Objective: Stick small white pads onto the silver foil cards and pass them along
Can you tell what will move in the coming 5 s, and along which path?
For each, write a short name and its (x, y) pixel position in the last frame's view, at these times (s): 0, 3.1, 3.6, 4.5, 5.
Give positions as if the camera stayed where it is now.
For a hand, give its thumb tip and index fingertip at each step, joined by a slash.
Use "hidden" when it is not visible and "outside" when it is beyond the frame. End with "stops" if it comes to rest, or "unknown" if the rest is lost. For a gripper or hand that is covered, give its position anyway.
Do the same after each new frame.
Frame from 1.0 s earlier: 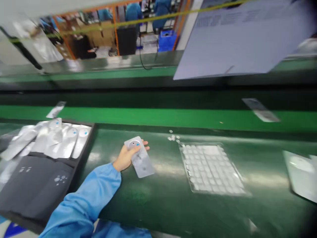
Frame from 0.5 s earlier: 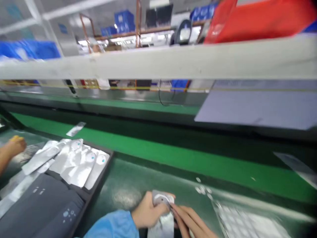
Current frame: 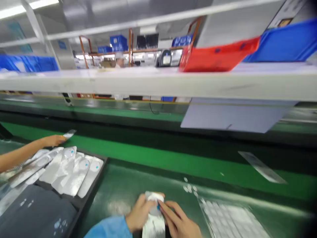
silver foil card: (154, 216) outside stops
silver foil card: (262, 167) hidden (162, 193) (159, 229) (159, 228)

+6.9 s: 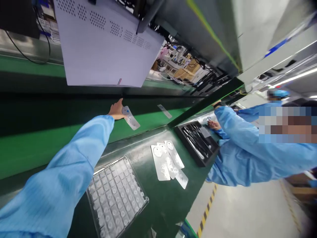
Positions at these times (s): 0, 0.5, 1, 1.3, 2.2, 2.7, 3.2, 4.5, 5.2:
silver foil card: (130, 118) (105, 147) outside outside outside outside (91, 223) (153, 170) (169, 169)

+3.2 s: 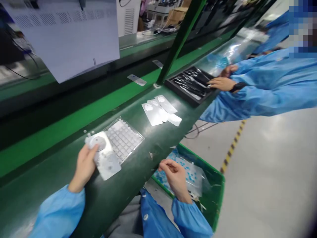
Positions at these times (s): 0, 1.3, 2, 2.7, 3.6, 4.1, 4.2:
silver foil card: (104, 155) (140, 122) (144, 119) stops
left hand: (103, 142)/(102, 139) (142, 109)/(139, 110) (175, 165)/(181, 167) (179, 165)/(193, 169) (179, 160)/(175, 166) (176, 167)/(177, 172) (182, 170)/(179, 173)
right hand: (158, 165)/(160, 168) (178, 161)/(175, 163) (181, 157)/(173, 162) (197, 166)/(177, 168) (210, 165)/(188, 165) (208, 164)/(196, 165) (208, 166)/(196, 160)

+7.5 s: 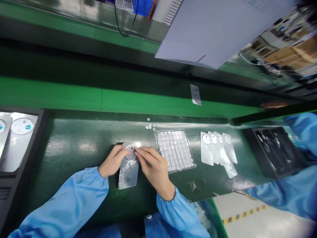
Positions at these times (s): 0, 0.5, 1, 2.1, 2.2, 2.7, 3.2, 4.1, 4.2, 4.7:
silver foil card: (129, 165) (129, 166) (196, 176) (119, 172) (122, 183) (119, 198) hidden hidden hidden hidden
left hand: (131, 151)/(129, 157) (127, 147)/(125, 150) (131, 146)/(136, 144) (118, 138)/(115, 119) (123, 142)/(126, 130) (131, 147)/(134, 146) (133, 149)/(135, 150) stops
right hand: (138, 154)/(132, 149) (142, 154)/(137, 156) (223, 203)/(219, 204) (149, 134)/(145, 139) (145, 138)/(141, 144) (137, 147)/(132, 148) (135, 147)/(133, 148) (135, 149)/(133, 153) (135, 150)/(133, 153) (138, 152)/(133, 151)

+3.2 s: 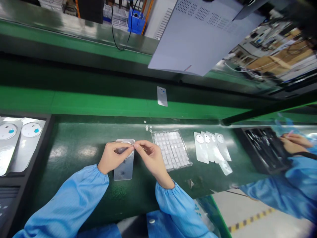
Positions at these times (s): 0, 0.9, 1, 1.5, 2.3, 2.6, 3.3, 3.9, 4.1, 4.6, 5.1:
silver foil card: (124, 160) (124, 159) (124, 159) (124, 161) (130, 158) (130, 159) (128, 160) (131, 159) (132, 158) (132, 158) (221, 151)
left hand: (133, 148)/(134, 149) (134, 149)/(133, 146) (133, 149)/(133, 146) (133, 148)/(134, 148) (135, 152)/(137, 144) (134, 152)/(135, 138) (134, 147)/(125, 130) (135, 149)/(131, 134) (135, 149)/(134, 138) (134, 146)/(131, 137) (119, 144)/(118, 136)
right hand: (134, 145)/(133, 147) (134, 146)/(132, 151) (134, 146)/(132, 151) (137, 149)/(132, 150) (137, 147)/(136, 151) (135, 148)/(134, 152) (131, 145)/(137, 151) (134, 148)/(134, 145) (132, 149)/(133, 147) (133, 152)/(131, 144) (227, 148)/(220, 153)

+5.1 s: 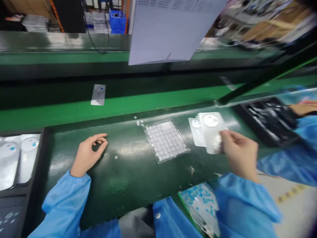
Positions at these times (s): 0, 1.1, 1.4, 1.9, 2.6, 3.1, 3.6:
silver foil card: (214, 132) (204, 133) stops
silver foil card: (99, 95) (86, 94) (82, 92) (133, 146) (114, 164) stops
left hand: (109, 144)/(108, 137) (95, 108)/(90, 106) (88, 101)/(69, 89) (124, 148)/(121, 142) (124, 153)/(122, 157) (119, 153)/(120, 157) (117, 151)/(121, 149)
right hand: (215, 128)/(212, 135) (128, 164)/(121, 164) (128, 163)/(121, 163) (129, 155)/(124, 157) (128, 156)/(120, 153) (124, 153)/(119, 153) (149, 153)/(149, 154)

